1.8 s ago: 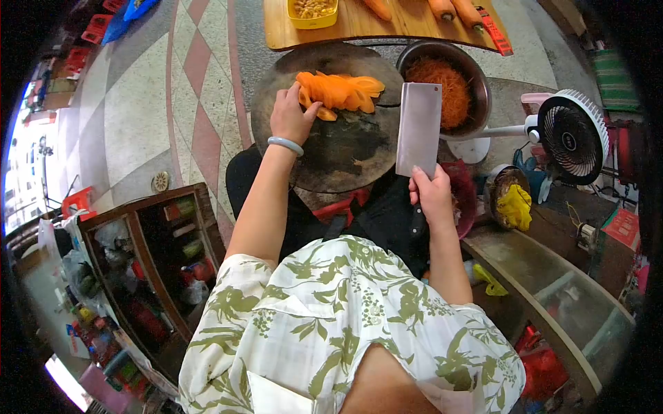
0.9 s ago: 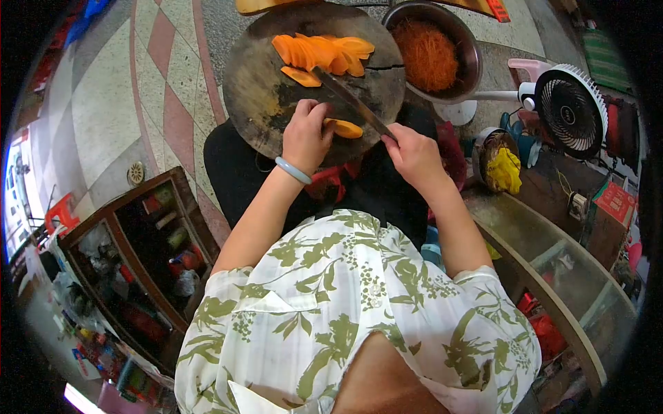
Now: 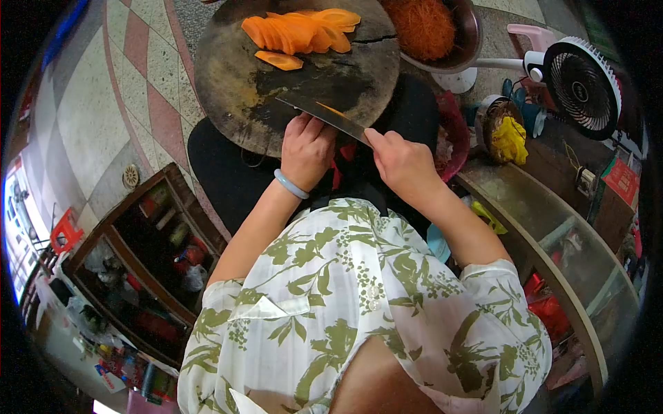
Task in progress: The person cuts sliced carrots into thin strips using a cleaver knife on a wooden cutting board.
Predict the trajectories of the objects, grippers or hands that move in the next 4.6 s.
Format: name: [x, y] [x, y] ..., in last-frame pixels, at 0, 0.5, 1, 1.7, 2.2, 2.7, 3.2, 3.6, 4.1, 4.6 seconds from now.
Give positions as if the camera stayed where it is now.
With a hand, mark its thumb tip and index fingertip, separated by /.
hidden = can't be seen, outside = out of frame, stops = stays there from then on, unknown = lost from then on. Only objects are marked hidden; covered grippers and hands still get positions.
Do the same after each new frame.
steel cleaver with black handle: [331, 118] [327, 117] [338, 118] [336, 112] [341, 108] [333, 118] [340, 122] [342, 110] [341, 110] [333, 116]
carrot slice: [329, 110] [334, 112] [341, 120] [333, 116] stops

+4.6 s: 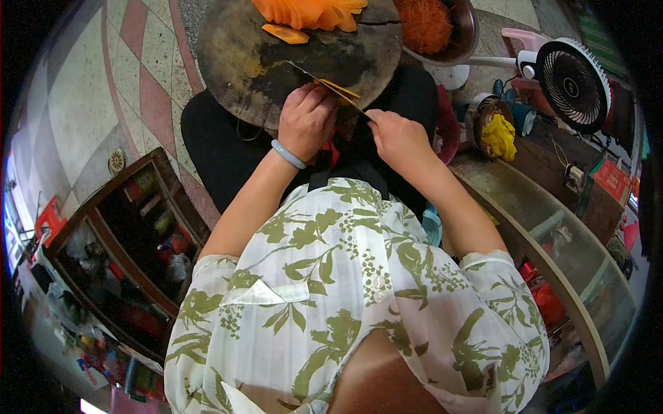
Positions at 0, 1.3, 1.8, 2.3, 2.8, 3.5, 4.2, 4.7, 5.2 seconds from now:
steel cleaver with black handle: [336, 91] [331, 91] [337, 94] [338, 97] [338, 88] [332, 94] [342, 65] [377, 54] [348, 64]
carrot slice: [336, 93] [335, 91] [336, 93] [333, 95] [333, 100] [334, 93] [341, 95] [344, 85] [315, 66]
left hand: [332, 109]/[337, 97] [333, 109]/[337, 98] [329, 110]/[334, 99] [327, 111]/[333, 99] [324, 113]/[332, 99] [325, 116]/[332, 103] [326, 114]/[334, 99] [329, 89]/[329, 82] [310, 61]/[314, 62]
right hand: [372, 126]/[371, 116] [368, 124]/[368, 116] [372, 128]/[371, 120] [373, 131]/[373, 123] [367, 125]/[368, 120] [364, 129]/[366, 122] [370, 103]/[374, 97] [383, 93]/[382, 100] [362, 99]/[361, 102]

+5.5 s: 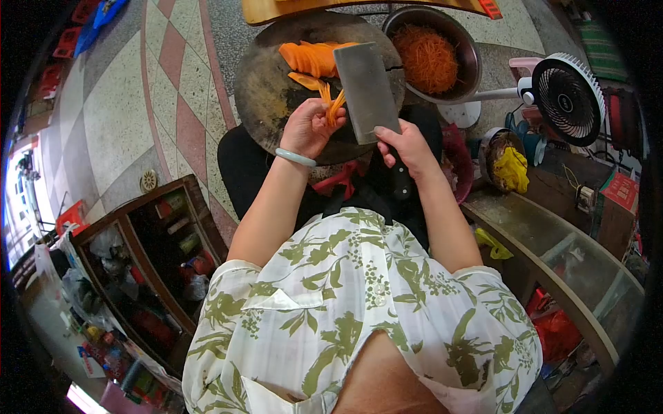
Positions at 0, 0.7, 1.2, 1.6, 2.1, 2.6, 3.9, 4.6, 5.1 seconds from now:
steel cleaver with black handle: [369, 98] [387, 99] [392, 102] [375, 98] [405, 96] [418, 102] [459, 113] [434, 102] [402, 107]
carrot slice: [331, 107] [340, 90] [344, 87] [338, 100] [350, 99] [375, 96] hidden hidden hidden
carrot slice: [306, 81] [306, 81] [306, 81] [306, 81] [306, 81] [306, 81] [306, 81] [314, 83] [359, 113]
left hand: [325, 102]/[325, 102] [340, 98]/[336, 88] [348, 95]/[342, 94] [343, 92]/[342, 91] [355, 103]/[356, 96] [372, 104]/[365, 96] [418, 75]/[414, 63] [306, 92]/[312, 77] [353, 124]/[360, 113]
right hand: [376, 129]/[376, 131] [393, 128]/[391, 130] [396, 130]/[395, 133] [384, 127]/[383, 130] [408, 122]/[405, 124] [419, 129]/[417, 132] [454, 134]/[449, 135] [427, 129]/[425, 128] [409, 144]/[409, 147]

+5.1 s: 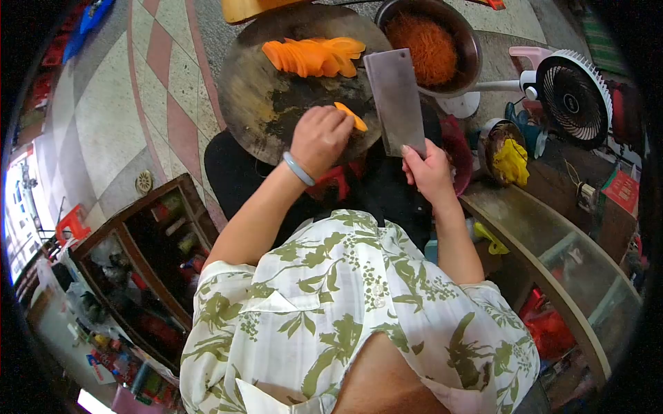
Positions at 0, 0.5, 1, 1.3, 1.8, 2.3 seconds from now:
steel cleaver with black handle: [397, 109] [379, 141] [377, 140] [374, 137] [375, 138] [380, 131]
carrot slice: [350, 116] [359, 125] stops
left hand: [343, 129]/[350, 117] [354, 147]/[361, 134] [356, 146]/[364, 135] [355, 146]/[363, 136] [356, 145]/[365, 131] [355, 143]/[364, 129]
right hand: [404, 149]/[404, 151] [408, 177]/[403, 157] [416, 173]/[407, 154] [413, 170]/[404, 152] [412, 170]/[405, 154] [407, 164]/[403, 149]

